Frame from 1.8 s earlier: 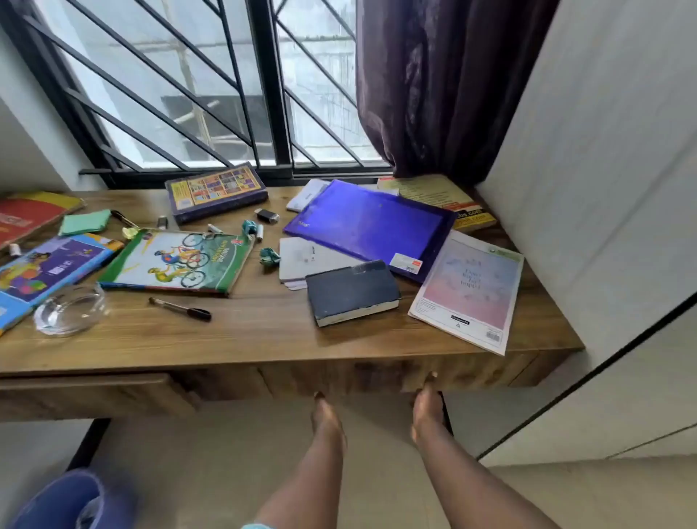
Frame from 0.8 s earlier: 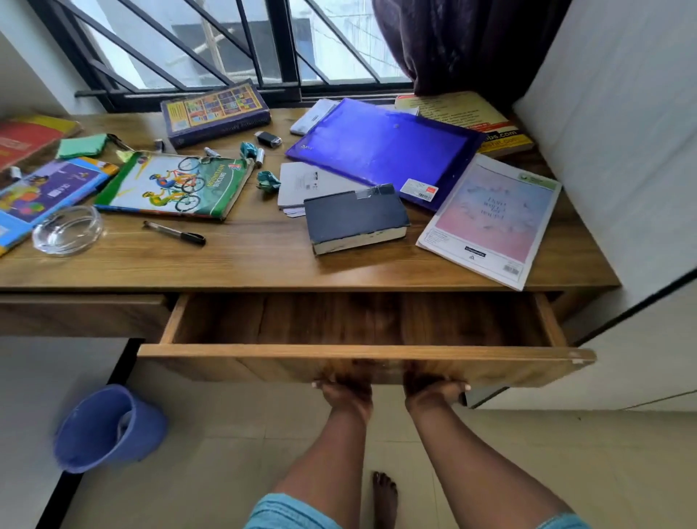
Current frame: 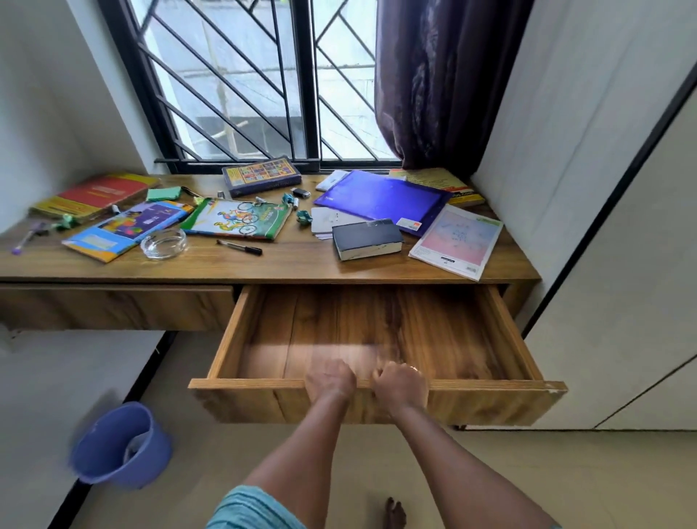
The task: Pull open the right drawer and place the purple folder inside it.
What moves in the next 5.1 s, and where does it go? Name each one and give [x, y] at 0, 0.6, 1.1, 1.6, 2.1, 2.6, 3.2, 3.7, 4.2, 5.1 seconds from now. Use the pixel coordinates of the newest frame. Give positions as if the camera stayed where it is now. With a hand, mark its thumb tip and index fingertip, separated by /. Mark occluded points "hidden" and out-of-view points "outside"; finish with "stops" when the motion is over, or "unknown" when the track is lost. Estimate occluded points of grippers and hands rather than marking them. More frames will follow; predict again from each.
wooden desk drawer: [376, 354] [379, 390] stops
purple plastic folder: [383, 200] [383, 200] [383, 200] [383, 200] [384, 199] [386, 188] [340, 171] [326, 299] [354, 399] [428, 382]
left hand: [341, 372]/[340, 376] [351, 441]/[343, 445] [342, 449]/[332, 460] [363, 255]/[358, 259] [386, 210]/[380, 206] [380, 200]/[375, 196] [279, 133]/[318, 150] [280, 306]/[291, 287] [316, 421]/[323, 419] [390, 387]/[381, 383]
right hand: [379, 364]/[385, 376] [387, 467]/[391, 477] [376, 461]/[385, 484] [410, 259]/[417, 267] [418, 218]/[421, 220] [415, 207]/[415, 192] [411, 187]/[400, 169] [405, 328]/[375, 308] [434, 425]/[405, 405] [489, 444]/[475, 400]

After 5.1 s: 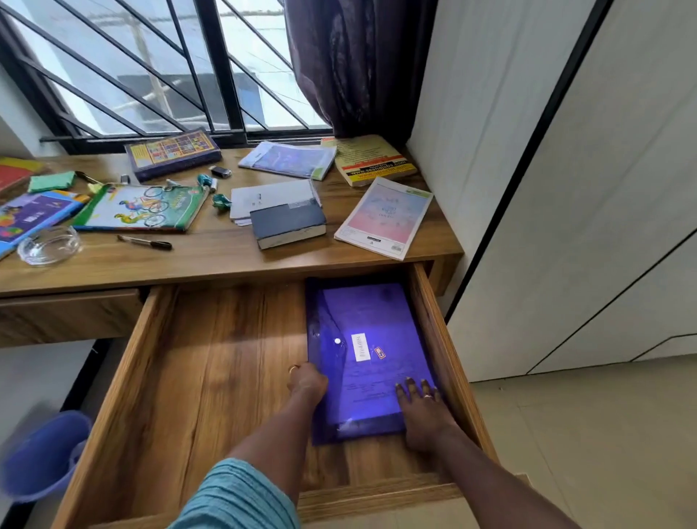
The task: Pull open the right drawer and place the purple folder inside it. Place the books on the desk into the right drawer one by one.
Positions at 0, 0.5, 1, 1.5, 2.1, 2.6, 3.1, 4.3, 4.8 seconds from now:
pink and blue pastel notebook: [386, 216] [386, 216] [386, 216] [385, 215] [401, 200] [413, 276] [374, 360] [380, 326] [380, 324]
left hand: [316, 378]/[310, 372] [327, 385]/[306, 362] [322, 327]/[316, 321] [359, 263]/[354, 249] [379, 275]/[382, 271] [391, 312]/[388, 289] [345, 395]/[339, 362] [352, 355]/[344, 334] [347, 347]/[343, 339]
right hand: [410, 421]/[400, 379] [372, 418]/[385, 375] [396, 371]/[397, 358] [390, 259]/[392, 236] [412, 242]/[413, 223] [415, 327]/[431, 304] [419, 390]/[423, 387] [392, 394]/[405, 370] [386, 355]/[401, 336]

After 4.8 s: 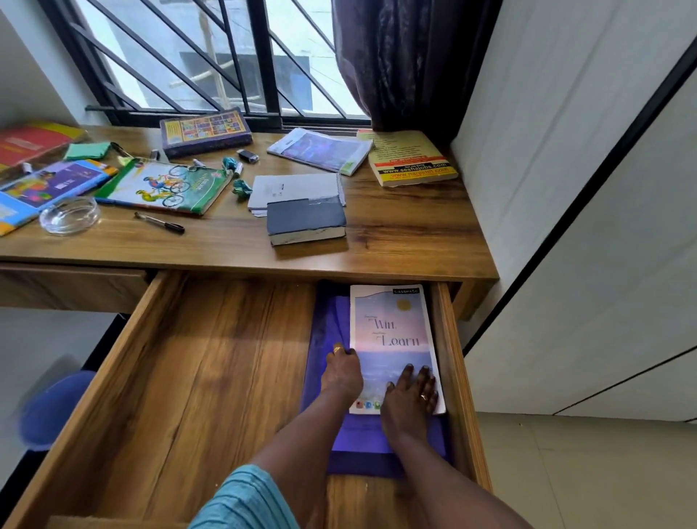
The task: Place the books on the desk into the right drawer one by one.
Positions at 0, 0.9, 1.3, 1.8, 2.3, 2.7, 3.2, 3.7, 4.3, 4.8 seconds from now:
pink and blue pastel notebook: [392, 345] [394, 325] [394, 325] [394, 325] [394, 325] [394, 325] [394, 325] [394, 325] hidden hidden
green mountain biking notebook: [166, 185] [166, 185] [166, 185] [163, 182] [143, 175] [157, 251] [305, 370] [392, 366] [396, 350] [392, 337]
left hand: [351, 367]/[348, 357] [133, 272]/[143, 254] [163, 193]/[158, 186] [159, 191]/[147, 195] [131, 188]/[128, 183] [112, 268]/[102, 244] [260, 380]/[267, 357] [361, 402]/[349, 382] [357, 378]/[356, 357] [311, 348]/[313, 326]
right hand: [393, 383]/[413, 363] [169, 269]/[199, 254] [189, 200]/[209, 201] [189, 195]/[194, 195] [168, 206]/[175, 190] [183, 271]/[203, 257] [340, 425]/[353, 415] [427, 421]/[438, 417] [398, 395]/[413, 393] [340, 359]/[360, 353]

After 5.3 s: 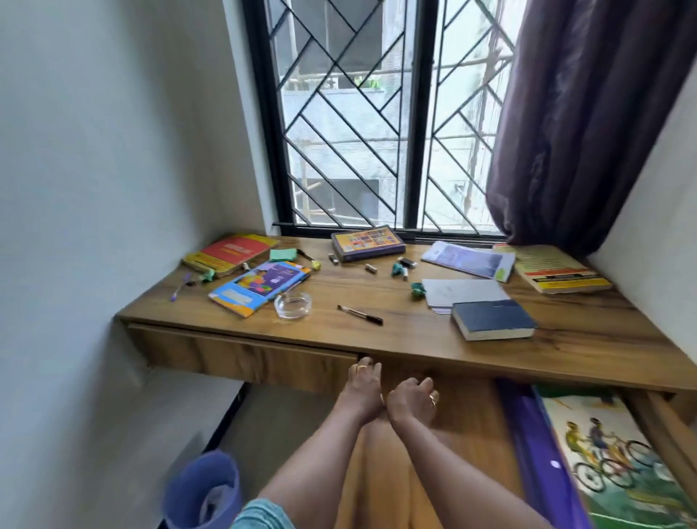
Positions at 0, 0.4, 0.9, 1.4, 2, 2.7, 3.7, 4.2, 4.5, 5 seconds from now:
blue and orange notebook with landscape cover: [261, 286] [261, 286] [264, 287] [268, 283] [224, 221] [302, 333] [595, 486] [608, 465] [610, 461] [606, 449]
left hand: [380, 389]/[374, 358] [254, 350]/[256, 326] [219, 299]/[211, 292] [229, 294]/[218, 289] [224, 239]/[227, 241] [261, 337]/[251, 340] [562, 483]/[568, 471] [584, 459]/[551, 440] [576, 452]/[556, 442] [522, 472]/[508, 455]
right hand: [400, 392]/[414, 388] [278, 343]/[291, 345] [244, 298]/[250, 302] [251, 285]/[261, 293] [206, 268]/[208, 257] [304, 371]/[319, 369] outside [658, 507]/[661, 511] unknown

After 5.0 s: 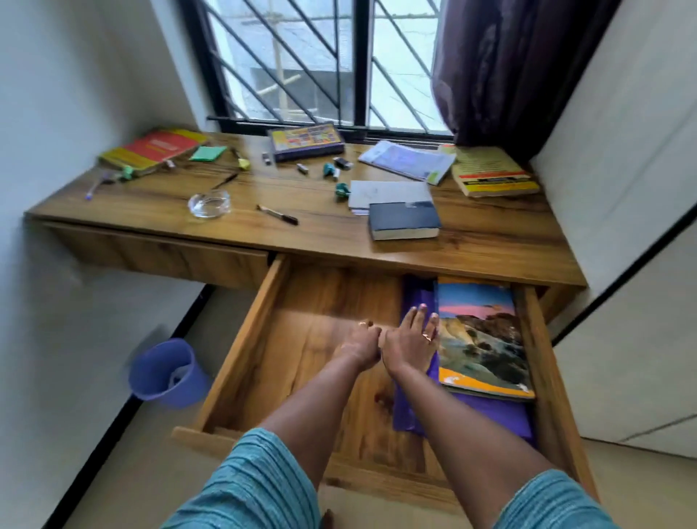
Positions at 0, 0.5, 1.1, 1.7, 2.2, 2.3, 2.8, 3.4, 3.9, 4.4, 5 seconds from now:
white notebook with dark purple cover design: [407, 160] [407, 160] [407, 160] [407, 160] [412, 163] [413, 164] [421, 123] [343, 144] [323, 251] [409, 352] [476, 355]
left hand: [379, 346]/[377, 334] [221, 315]/[223, 284] [250, 229]/[259, 207] [344, 159]/[348, 154] [397, 175]/[399, 165] [398, 173]/[399, 165] [379, 107]/[391, 106] [290, 127]/[295, 106] [249, 240]/[260, 221] [345, 348]/[350, 322] [444, 356]/[451, 356]
right hand: [397, 330]/[419, 308] [239, 302]/[258, 273] [266, 235]/[289, 219] [378, 179]/[393, 179] [427, 168]/[447, 173] [430, 170]/[448, 175] [425, 138]/[432, 145] [347, 172]/[353, 164] [297, 303]/[313, 288] [410, 400]/[426, 393] [514, 386]/[508, 389]

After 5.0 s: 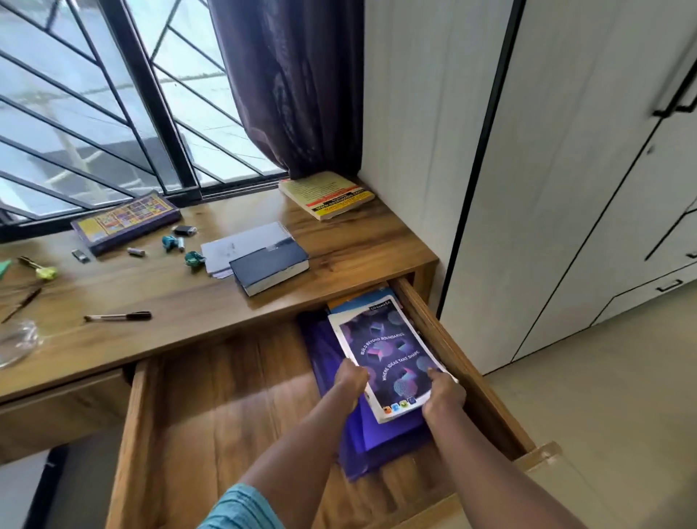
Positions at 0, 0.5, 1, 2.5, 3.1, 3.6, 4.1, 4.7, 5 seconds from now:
white notebook with dark purple cover design: [389, 357] [383, 347] [372, 340] stops
spiral notebook with black front and white back: [243, 248] [243, 248] [243, 248] [208, 176] [185, 256] [299, 343] [391, 329] [380, 329] [383, 333]
left hand: [361, 378]/[368, 375] [353, 371]/[352, 381] [310, 273]/[314, 274] [225, 212]/[179, 183] [166, 238]/[154, 228] [292, 343]/[284, 339] [387, 379]/[376, 377] [392, 381]/[371, 376] [317, 290]/[307, 293]
right hand: [426, 371]/[424, 376] [414, 359]/[410, 349] [349, 280]/[365, 276] [231, 166]/[233, 156] [204, 238]/[203, 232] [323, 339]/[318, 323] [403, 330]/[409, 327] [391, 324]/[398, 304] [359, 283]/[356, 275]

